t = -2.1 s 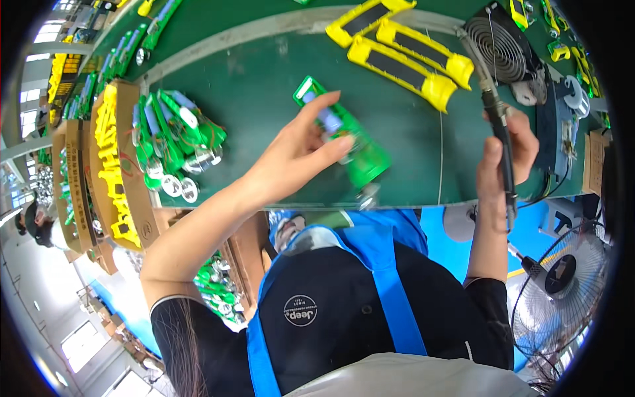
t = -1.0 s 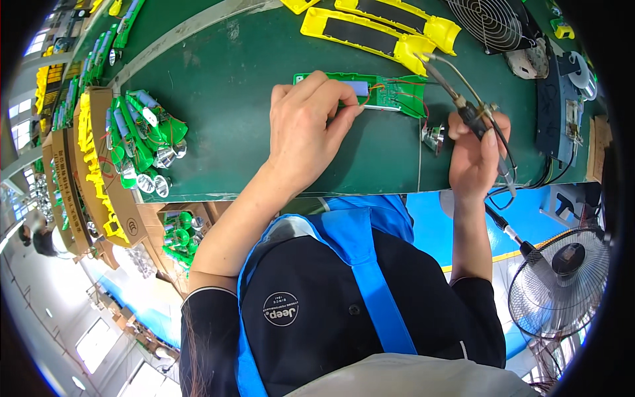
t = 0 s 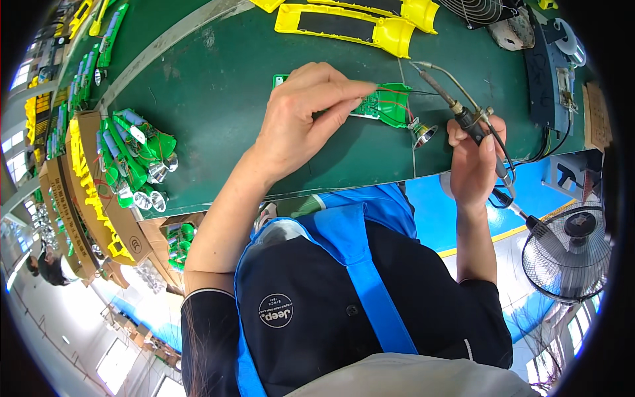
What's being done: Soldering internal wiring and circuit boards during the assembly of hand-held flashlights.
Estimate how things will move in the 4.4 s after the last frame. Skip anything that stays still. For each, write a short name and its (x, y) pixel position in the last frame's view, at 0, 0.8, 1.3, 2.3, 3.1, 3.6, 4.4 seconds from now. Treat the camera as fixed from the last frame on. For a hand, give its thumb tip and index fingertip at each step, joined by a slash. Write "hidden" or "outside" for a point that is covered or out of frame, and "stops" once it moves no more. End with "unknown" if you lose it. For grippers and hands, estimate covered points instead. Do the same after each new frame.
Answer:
soldering iron with solder feed tube: (468, 123) (446, 138) (439, 140) (455, 82) (419, 64) (439, 87) (427, 90)
green flashlight half with circuit board: (347, 99) (323, 120) stops
yellow flashlight shell with solar panel: (343, 27) (343, 27) (343, 27) (343, 27) (357, 43) (378, 75) (372, 75)
left hand: (355, 107)/(364, 94) (347, 106)/(348, 103) (346, 109)/(344, 106) (347, 105)/(344, 103) (322, 77)/(327, 71) (329, 65)/(326, 62) (329, 68)/(326, 65)
right hand: (492, 138)/(478, 124) (459, 139)/(457, 130) (447, 141)/(451, 132) (462, 102)/(470, 79) (403, 65)/(409, 41) (450, 84)/(447, 82) (429, 82)/(430, 79)

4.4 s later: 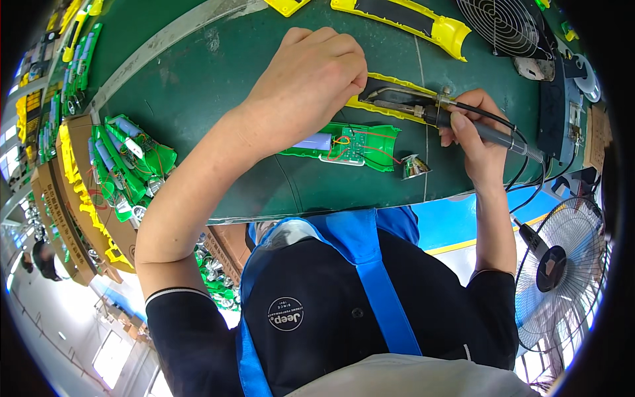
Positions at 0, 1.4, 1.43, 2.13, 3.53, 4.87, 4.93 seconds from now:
soldering iron with solder feed tube: (449, 118) (459, 87) (457, 90) (476, 122) (464, 138) (458, 143) (456, 144)
green flashlight half with circuit board: (334, 143) (334, 143) (334, 143) (334, 143) (334, 143) (351, 153) (351, 153)
yellow flashlight shell with solar panel: (397, 98) (394, 99) (389, 100) (370, 105) (374, 106) (373, 100) (373, 100)
left hand: (351, 85)/(348, 82) (385, 138)/(395, 138) (389, 141)/(398, 141) (378, 113)/(374, 110) (386, 112)/(377, 110) (343, 154)/(351, 154) (342, 154)/(350, 155)
right hand: (453, 112)/(452, 106) (473, 96)/(467, 74) (466, 95)/(460, 73) (491, 111)/(479, 110) (458, 160)/(472, 134) (473, 135)/(462, 132) (472, 136)/(460, 134)

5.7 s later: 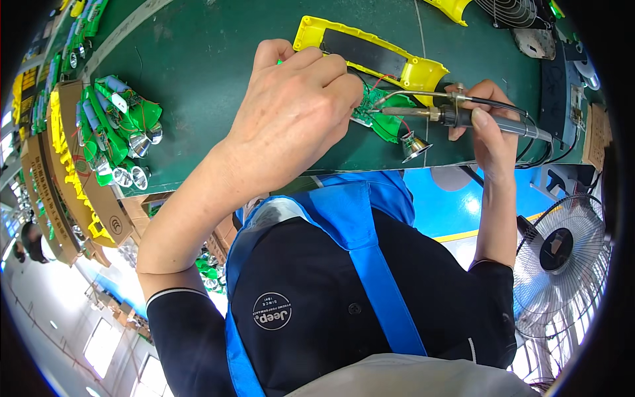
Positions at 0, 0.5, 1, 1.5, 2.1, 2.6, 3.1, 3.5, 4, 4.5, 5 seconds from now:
soldering iron with solder feed tube: (458, 117) (500, 101) (456, 20) (458, 41) (470, 46) (454, 22) (512, 127) (470, 107) (457, 114) (447, 115) (468, 103)
green flashlight half with circuit board: (347, 102) (347, 102) (344, 105) outside outside outside hidden hidden hidden hidden hidden
yellow flashlight shell with solar panel: (369, 55) (369, 55) (347, 63) outside hidden hidden hidden hidden hidden hidden hidden
yellow flashlight shell with solar panel: (446, 6) (446, 6) outside (394, 35) (403, 40) outside stops
green flashlight half with circuit board: hidden hidden (92, 6) (92, 6) outside (207, 69) (347, 70) (348, 69) (343, 71) stops
left hand: (333, 104)/(341, 103) (340, 102)/(342, 97) (312, 88)/(322, 57) outside outside (252, 53)/(251, 15) (316, 96)/(331, 69) (356, 72)/(360, 64) (347, 76)/(350, 71) stops
right hand: (475, 109)/(465, 102) (525, 118)/(507, 88) (437, 9)/outside (444, 41)/(458, 20) (472, 66)/(476, 38) (454, 37)/(454, 7) (527, 142)/(523, 119) (493, 112)/(479, 106) (467, 111)/(464, 106) (457, 117)/(457, 106) (482, 112)/(476, 99)

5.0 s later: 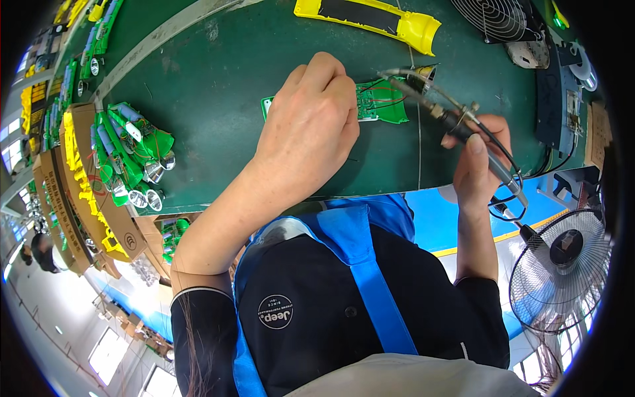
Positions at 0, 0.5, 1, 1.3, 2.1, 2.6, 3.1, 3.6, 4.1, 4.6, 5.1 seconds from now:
soldering iron with solder feed tube: (458, 127) (459, 56) (445, 84) (455, 87) (438, 86) (453, 89) (462, 92) (461, 89) (451, 52) (486, 100) (469, 106)
yellow flashlight shell with solar panel: (367, 16) (364, 13) (389, 71) (389, 77) (385, 77) (388, 79) (390, 77) (393, 75) (384, 72) (369, 89) (368, 92)
green flashlight half with circuit board: (339, 104) (316, 125) (307, 124) stops
left hand: (343, 110)/(342, 105) (343, 101)/(335, 87) (329, 75)/(329, 73) (340, 60)/(337, 58) (339, 57)/(338, 55) (328, 60)/(337, 56) (340, 57)/(336, 54) (341, 100)/(341, 97) (382, 125)/(390, 119) (375, 96)/(382, 93) (375, 100)/(377, 95)
right hand: (472, 135)/(467, 121) (449, 66)/(462, 39) (441, 94)/(448, 72) (469, 83)/(463, 74) (441, 76)/(441, 76) (464, 88)/(457, 82) (477, 100)/(469, 87) (474, 98)/(469, 83) (461, 57)/(454, 40) (502, 97)/(487, 91) (473, 98)/(468, 96)

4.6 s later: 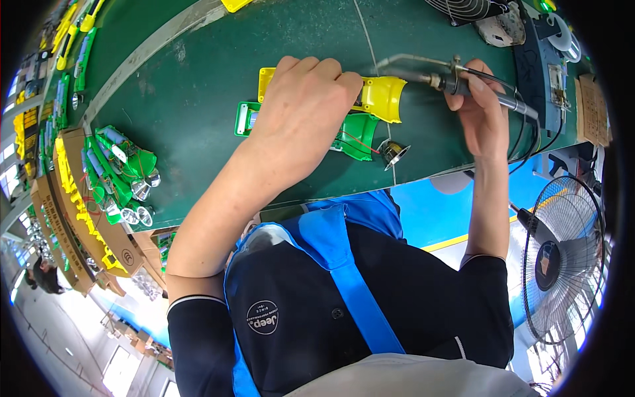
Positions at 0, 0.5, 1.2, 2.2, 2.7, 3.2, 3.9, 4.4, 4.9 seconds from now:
soldering iron with solder feed tube: (458, 85) (440, 94) (460, 93) (473, 109) (455, 102) (420, 122) (428, 126) (468, 72) outside
yellow flashlight shell with solar panel: (333, 90) (332, 93) (332, 93) (328, 89) (328, 89) (328, 89) (328, 89) (336, 81) (335, 110)
yellow flashlight shell with solar panel: (236, 4) (236, 4) hidden hidden hidden hidden hidden hidden outside
green flashlight half with circuit board: (310, 127) (310, 127) (310, 127) (310, 127) (315, 131) (318, 137) (318, 137) (318, 137) (315, 141)
left hand: (338, 97)/(346, 92) (338, 100)/(341, 96) (337, 102)/(340, 97) (299, 152)/(306, 140) (306, 136)/(312, 130) (307, 138)/(311, 136) (307, 140)/(310, 140) (312, 128)/(313, 122) (288, 151)/(285, 123)
right hand: (474, 80)/(459, 76) (442, 85)/(439, 84) (477, 87)/(459, 83) (494, 115)/(476, 101) (473, 104)/(454, 91) (426, 109)/(424, 110) (439, 116)/(427, 112) (490, 90)/(472, 63) outside

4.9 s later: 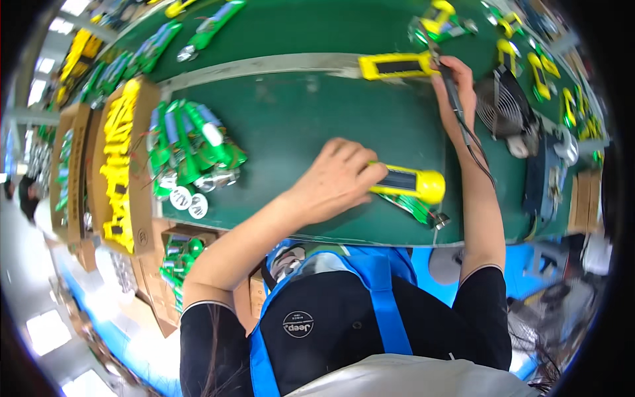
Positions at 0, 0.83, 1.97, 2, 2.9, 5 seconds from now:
soldering iron with solder feed tube: (450, 89) (458, 147) (489, 210) (486, 208) (460, 207) (474, 200)
yellow flashlight shell with solar panel: (397, 180) (329, 23) hidden hidden hidden hidden
yellow flashlight shell with solar panel: (399, 66) (422, 115) (402, 124) stops
green flashlight half with circuit board: (389, 196) (353, 19) hidden hidden hidden hidden
green flashlight half with circuit board: (216, 24) (226, 17) (408, 173) (406, 172) (400, 172) (400, 172)
left hand: (362, 198)/(375, 174) (249, 15)/(237, 4) (397, 194)/(409, 186) (401, 195)/(413, 189) (402, 176)/(405, 171) (402, 172)/(406, 169)
right hand: (436, 77)/(444, 59) (446, 145)/(455, 131) (498, 217)/(495, 208) (498, 212)/(492, 205) (468, 204)/(467, 201) (482, 205)/(478, 198)

